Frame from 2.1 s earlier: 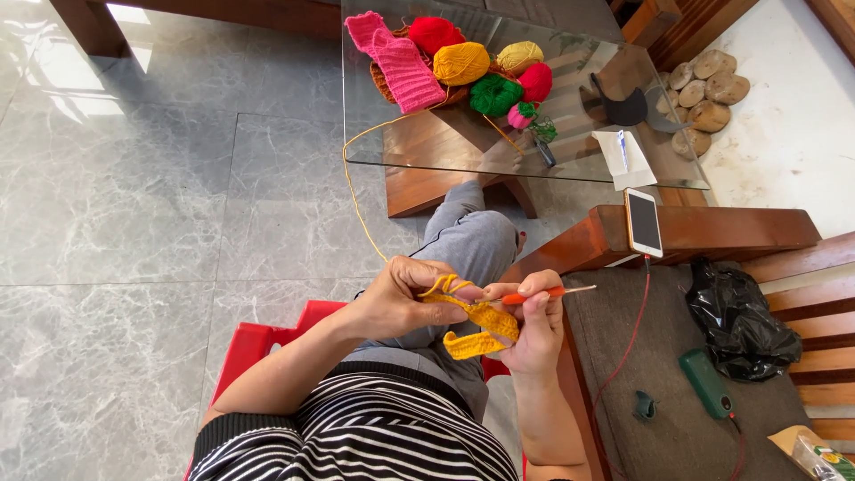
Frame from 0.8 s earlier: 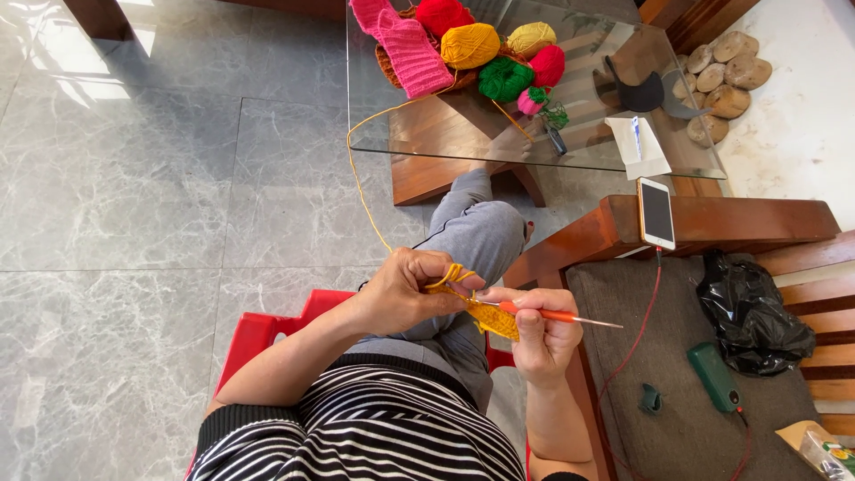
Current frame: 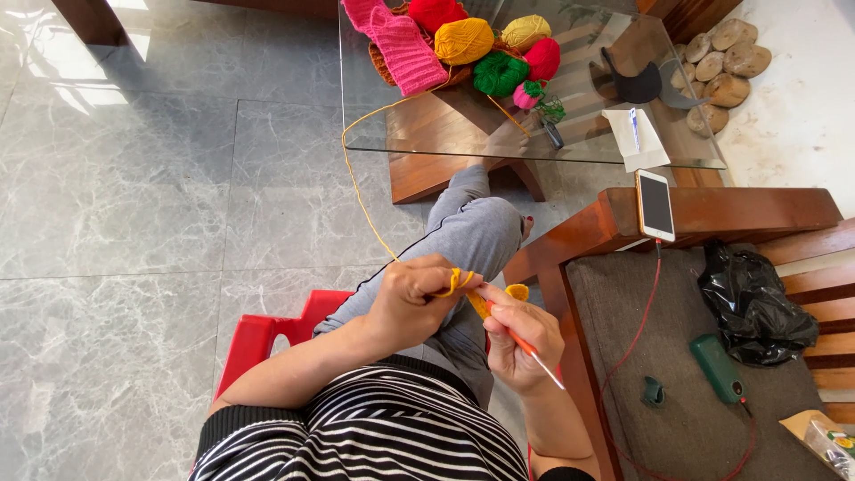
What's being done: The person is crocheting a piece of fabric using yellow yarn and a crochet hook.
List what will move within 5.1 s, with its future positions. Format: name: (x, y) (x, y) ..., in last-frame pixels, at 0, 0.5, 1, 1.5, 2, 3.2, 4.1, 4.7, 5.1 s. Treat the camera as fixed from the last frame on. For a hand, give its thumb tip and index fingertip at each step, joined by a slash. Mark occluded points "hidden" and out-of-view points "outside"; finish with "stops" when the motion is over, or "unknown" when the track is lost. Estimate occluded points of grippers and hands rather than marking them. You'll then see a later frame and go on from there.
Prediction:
orange-handled crochet hook: (522, 345) (492, 340) (505, 332) (540, 312) (550, 297) (506, 335) (483, 316) (496, 316) (501, 314)
yellow crocheted strip: (481, 302) (481, 291) (482, 284) (486, 292) (494, 299) (478, 289) (488, 275) (479, 271) (467, 289)
left hand: (468, 286)/(475, 285) (471, 273)/(466, 259) (474, 271)/(469, 250) (474, 268)/(468, 243) (472, 280)/(472, 257) (462, 271)/(465, 284) (464, 257)/(459, 249) (482, 281)/(468, 280) (448, 247)/(452, 266)
right hand: (486, 324)/(490, 310) (466, 327)/(477, 312) (478, 319)/(485, 305) (520, 299)/(516, 288) (542, 292)/(533, 285) (479, 315)/(483, 301) (466, 303)/(468, 300) (479, 302)/(480, 298) (487, 317)/(488, 314)

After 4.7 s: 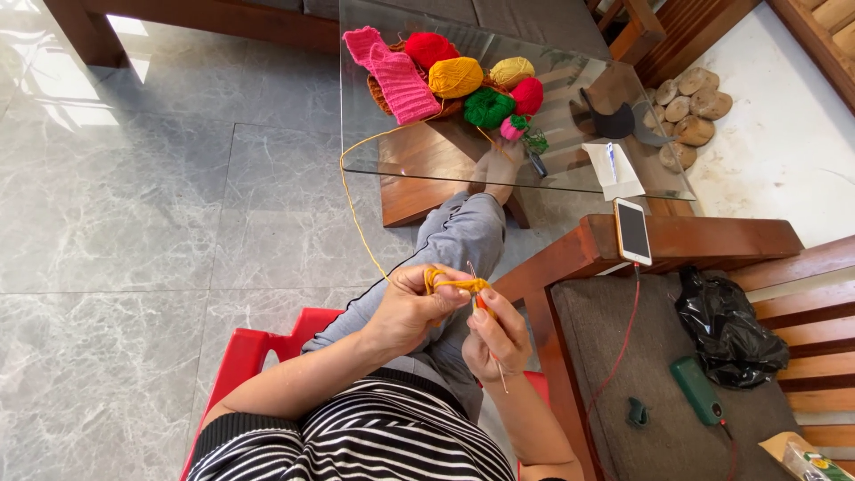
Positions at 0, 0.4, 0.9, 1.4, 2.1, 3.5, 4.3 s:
orange-handled crochet hook: (488, 330) (492, 330) (520, 345) (523, 348) (503, 356) (513, 313) (519, 326)
yellow crocheted strip: (472, 287) (460, 304) (467, 313) (470, 323) (464, 313) (468, 316) (476, 328)
left hand: (475, 296)/(461, 296) (443, 264)/(446, 283) (448, 273)/(439, 284) (455, 307)/(442, 294) (455, 297)/(449, 274) (465, 302)/(458, 266) (469, 323)/(441, 212)
right hand: (471, 318)/(473, 312) (478, 332)/(479, 329) (503, 335)/(497, 327) (502, 336)/(494, 333) (474, 344)/(480, 336) (496, 306)/(495, 304) (500, 322)/(497, 318)

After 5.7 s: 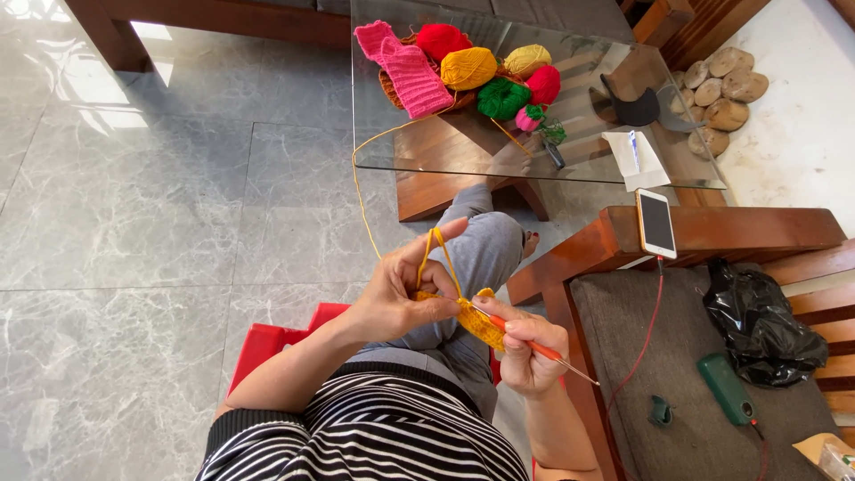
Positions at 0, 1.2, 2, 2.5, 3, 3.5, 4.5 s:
orange-handled crochet hook: (532, 343) (518, 318) (509, 330) (535, 350) (536, 323) (530, 296) (529, 308)
yellow crocheted strip: (477, 322) (472, 317) (470, 325) (446, 336) (454, 341) (486, 318) (479, 330)
left hand: (465, 319)/(461, 219) (474, 305)/(461, 227) (467, 312)/(442, 207) (449, 318)/(475, 248) (456, 337)/(479, 264) (474, 315)/(479, 263) (463, 323)/(477, 283)
right hand: (508, 337)/(506, 331) (498, 312)/(497, 307) (493, 333)/(490, 324) (521, 343)/(516, 349) (535, 327)/(527, 324) (527, 293)/(518, 289) (531, 309)/(521, 302)

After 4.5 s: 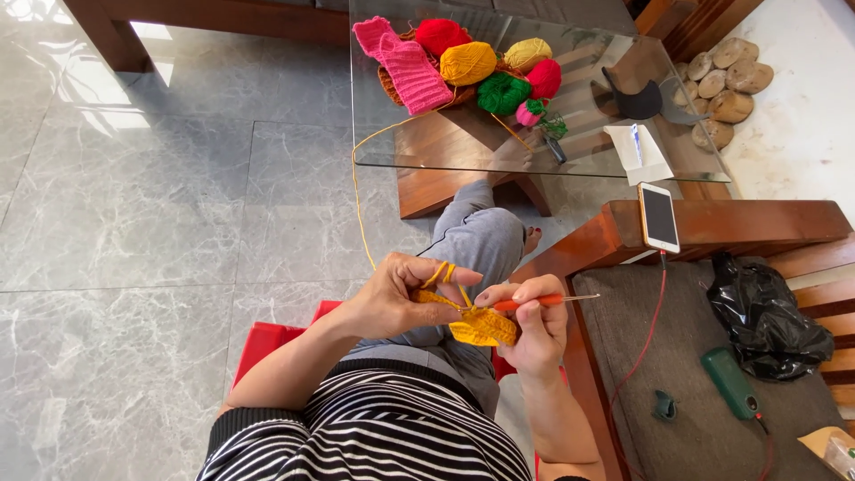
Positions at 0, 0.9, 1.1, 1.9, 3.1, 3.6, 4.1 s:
orange-handled crochet hook: (532, 302) (543, 324) (531, 337) (513, 342) (560, 311) (533, 312) (545, 330)
yellow crocheted strip: (481, 325) (486, 323) (480, 318) (473, 307) (504, 338) (487, 338) (493, 349)
left hand: (466, 318)/(479, 278) (467, 307)/(476, 281) (460, 299)/(472, 278) (465, 304)/(467, 250) (452, 293)/(416, 308) (464, 278)/(462, 294) (456, 282)/(423, 295)
right hand: (534, 303)/(523, 296) (527, 319)/(521, 314) (511, 331)/(507, 322) (488, 340)/(493, 327) (561, 311)/(555, 306) (527, 314)/(520, 309) (543, 335)/(534, 327)

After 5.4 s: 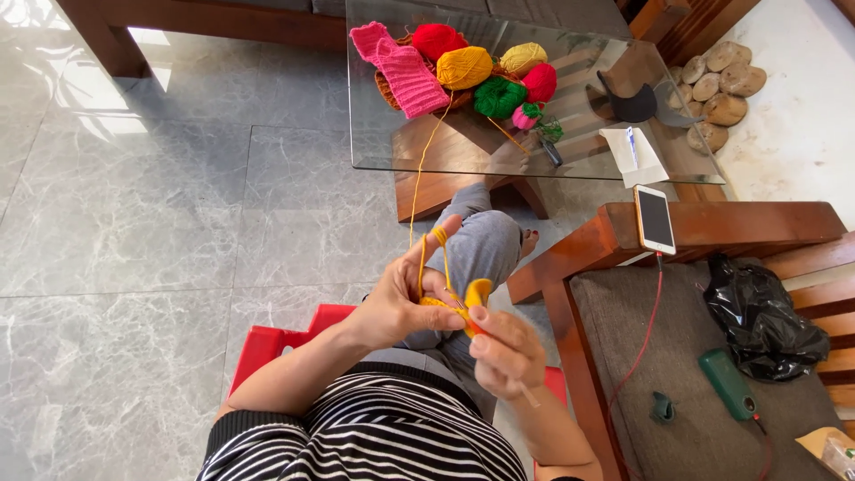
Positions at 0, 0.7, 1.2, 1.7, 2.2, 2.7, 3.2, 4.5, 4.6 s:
orange-handled crochet hook: (494, 354) (520, 357) (518, 331) (484, 328) (506, 337) (528, 350) (532, 355) (518, 363) (529, 346)
yellow crocheted strip: (465, 306) (472, 330) (469, 335) (449, 303) (466, 333) (437, 346) (458, 325) (421, 342) (419, 345)
left hand: (460, 323)/(456, 220) (454, 309)/(468, 242) (466, 330)/(478, 256) (469, 304)/(454, 231) (459, 320)/(463, 233) (444, 325)/(477, 265) (454, 315)/(465, 236) (434, 319)/(465, 291) (434, 323)/(464, 295)
right hand: (489, 344)/(476, 345) (499, 351)/(499, 346) (504, 331)/(504, 322) (468, 317)/(462, 314) (492, 341)/(489, 333) (514, 348)/(512, 346) (516, 348)/(516, 348) (506, 361)/(497, 359) (513, 347)/(510, 347)

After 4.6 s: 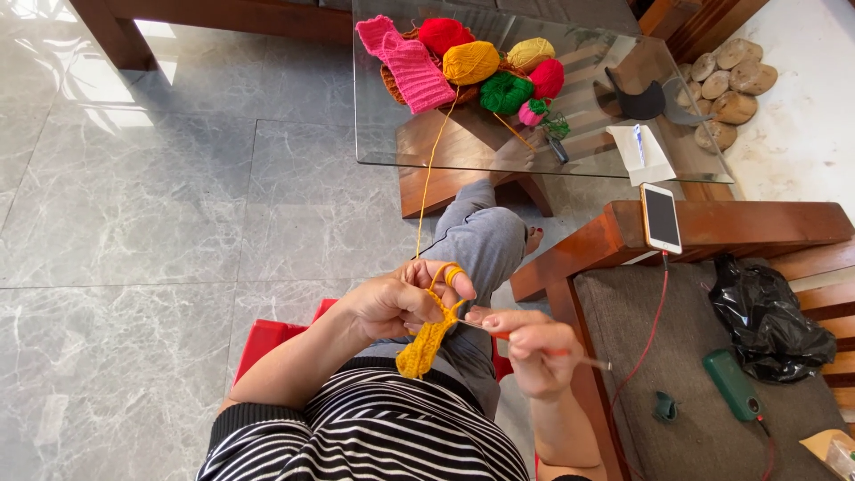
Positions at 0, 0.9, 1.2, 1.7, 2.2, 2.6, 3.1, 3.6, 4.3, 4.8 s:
orange-handled crochet hook: (534, 345) (538, 341) (542, 326) (513, 296) (512, 292) (509, 329) (539, 301) (547, 308) (489, 329) (536, 337)
yellow crocheted strip: (423, 342) (419, 341) (448, 337) (473, 319) (478, 326) (481, 297) (487, 317) (488, 324) (478, 286) (481, 315)
left hand: (439, 320)/(470, 292) (445, 315)/(479, 285) (466, 325)/(484, 278) (484, 307)/(481, 256) (475, 296)/(469, 257) (479, 305)/(476, 247) (474, 316)/(483, 269) (471, 315)/(481, 277) (475, 299)/(472, 243) (463, 300)/(465, 262)
right hand: (519, 346)/(515, 345) (524, 345)/(517, 339) (528, 329)/(525, 323) (513, 296)/(504, 289) (516, 290)/(506, 286) (486, 315)/(490, 305) (548, 305)/(537, 298) (544, 307)/(535, 299) (468, 317)/(471, 316) (522, 330)/(522, 321)

